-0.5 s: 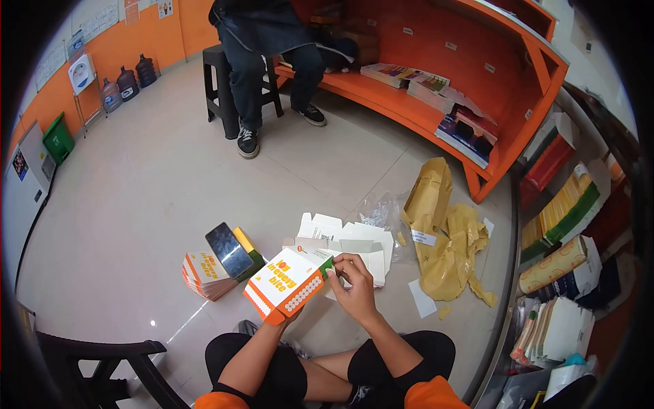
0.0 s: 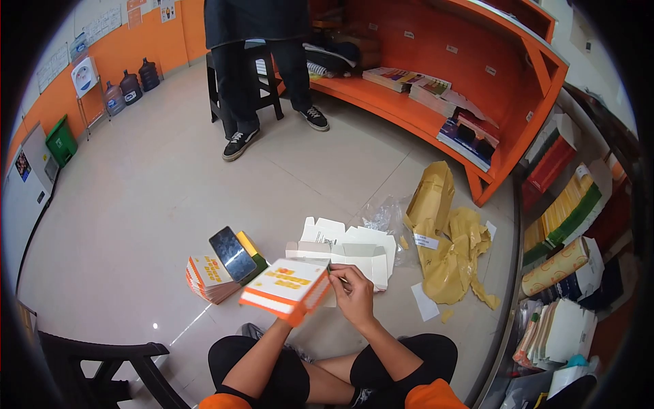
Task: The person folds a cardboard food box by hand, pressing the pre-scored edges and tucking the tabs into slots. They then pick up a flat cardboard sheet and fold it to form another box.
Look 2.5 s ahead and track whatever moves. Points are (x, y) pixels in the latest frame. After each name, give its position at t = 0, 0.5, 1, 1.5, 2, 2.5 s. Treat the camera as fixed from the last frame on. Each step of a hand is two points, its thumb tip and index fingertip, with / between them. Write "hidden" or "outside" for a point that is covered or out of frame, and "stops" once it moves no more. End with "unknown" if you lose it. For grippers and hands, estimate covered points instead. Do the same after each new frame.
printed cardboard food box: (288, 287) (336, 274) (337, 288) (301, 293) (311, 291) (309, 292)
left hand: (309, 290)/(312, 273) (323, 289)/(329, 287) (320, 290)/(327, 280) (332, 300)/(327, 291) (330, 286)/(332, 281) (329, 282)/(331, 279)
right hand: (332, 277)/(332, 274) (377, 249)/(371, 242) (365, 267)/(369, 263) (332, 284)/(339, 283) (335, 282)/(338, 280) (335, 280)/(339, 277)

